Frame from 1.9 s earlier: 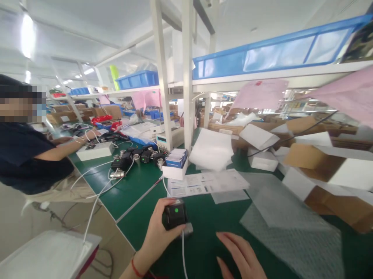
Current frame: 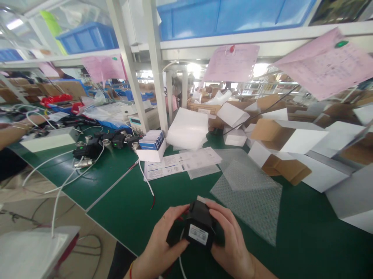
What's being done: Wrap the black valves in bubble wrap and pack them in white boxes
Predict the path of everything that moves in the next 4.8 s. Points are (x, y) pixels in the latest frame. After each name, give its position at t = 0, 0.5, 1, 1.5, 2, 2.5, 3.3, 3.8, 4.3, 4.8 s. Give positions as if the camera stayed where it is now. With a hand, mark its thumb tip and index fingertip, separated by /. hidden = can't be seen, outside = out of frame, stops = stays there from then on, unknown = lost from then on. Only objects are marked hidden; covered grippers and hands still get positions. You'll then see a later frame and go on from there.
black valve with white cable: (199, 226) (205, 218) (213, 216) (200, 228) (187, 252) (180, 251) (183, 250) (181, 246) (174, 228) (180, 244)
left hand: (181, 235)/(188, 209) (188, 240)/(184, 210) (174, 218)/(180, 215) (177, 218)/(180, 217) (193, 263)/(193, 221) (184, 264)/(179, 222) (186, 232)/(181, 228) (183, 225)/(179, 222) (160, 203)/(169, 206) (182, 216)/(176, 221)
right hand: (213, 227)/(208, 212) (199, 232)/(204, 205) (223, 205)/(203, 207) (211, 215)/(196, 217) (186, 254)/(183, 228) (192, 259)/(185, 231) (205, 226)/(205, 239) (202, 242)/(200, 254) (200, 237)/(194, 245) (197, 239)/(197, 226)

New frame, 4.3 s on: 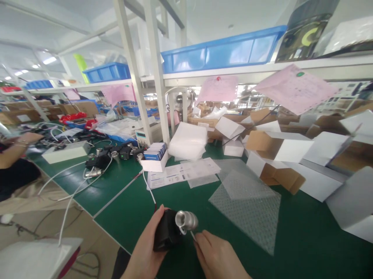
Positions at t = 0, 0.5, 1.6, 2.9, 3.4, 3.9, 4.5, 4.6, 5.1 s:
black valve with white cable: (173, 228) (178, 238) (191, 219) (190, 217) (190, 227) (191, 225) stops
bubble wrap sheet: hidden hidden (183, 174) (176, 224) (201, 234) (206, 234) (206, 228) (205, 228) (197, 228)
left hand: (161, 206)/(170, 212) (180, 217)/(176, 224) (170, 197)/(175, 203) (224, 246)/(226, 251) unknown
right hand: (199, 243)/(193, 251) (195, 243)/(195, 230) (201, 224)/(197, 221) (207, 234)/(201, 230) (199, 234)/(200, 228) (203, 233)/(207, 233) (205, 261)/(205, 256) (208, 253)/(203, 255) (203, 237)/(212, 250)

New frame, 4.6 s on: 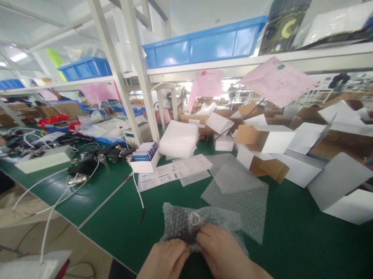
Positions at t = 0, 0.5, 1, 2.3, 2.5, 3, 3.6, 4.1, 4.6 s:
black valve with white cable: (183, 223) (180, 224) (187, 215) (196, 214) (198, 207) (196, 215) (193, 227) (208, 210) (196, 216)
bubble wrap sheet: (197, 226) (188, 228) (195, 211) (197, 213) (198, 206) (197, 213) (195, 223) (208, 210) (195, 216)
white cardboard box: (262, 164) (262, 164) (262, 164) (262, 164) (262, 164) (268, 155) (183, 179) (153, 226) (166, 220)
left hand: (182, 253)/(188, 263) (176, 234)/(172, 221) (187, 216)/(181, 213) (223, 168)/(227, 167) (248, 169)/(253, 168) (263, 158)/(269, 153) (157, 172)/(166, 170) (122, 232)/(134, 230) (143, 236)/(154, 240)
right hand: (201, 251)/(196, 254) (195, 237)/(204, 248) (220, 214)/(207, 208) (202, 215)/(187, 199) (202, 223)/(185, 201) unknown

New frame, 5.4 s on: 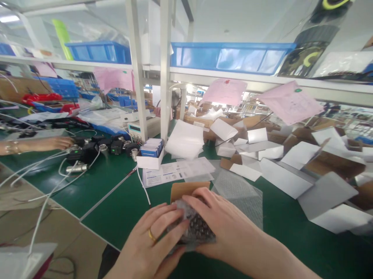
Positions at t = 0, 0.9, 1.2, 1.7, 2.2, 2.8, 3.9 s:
black valve with white cable: (192, 226) (189, 218) (192, 220) (187, 222) (187, 221) (179, 224) (186, 227)
bubble wrap sheet: (189, 226) (187, 216) (192, 219) (187, 222) (187, 221) (178, 224) (186, 227)
white cardboard box: (188, 211) (191, 212) (193, 212) (192, 220) (191, 214) (185, 216) (189, 221)
left hand: (176, 239)/(188, 226) (195, 237)/(194, 226) (184, 242)/(194, 235) (167, 238)/(169, 222) (169, 231)/(172, 219) (178, 249)/(167, 207) (179, 252)/(171, 207)
right hand: (199, 243)/(186, 207) (180, 267)/(186, 223) (204, 242)/(200, 238) (198, 209)/(188, 203) (195, 209)/(188, 204) (169, 246)/(183, 245) (195, 234)/(197, 242)

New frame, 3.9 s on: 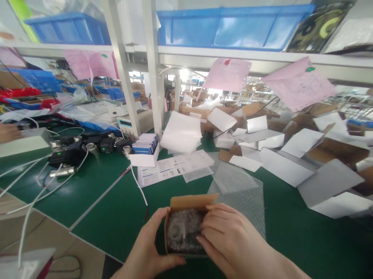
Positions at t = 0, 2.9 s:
white cardboard box: (190, 226) (188, 241)
left hand: (181, 257)/(170, 211) (179, 271)/(187, 266)
right hand: (197, 240)/(200, 248) (193, 277)/(183, 245)

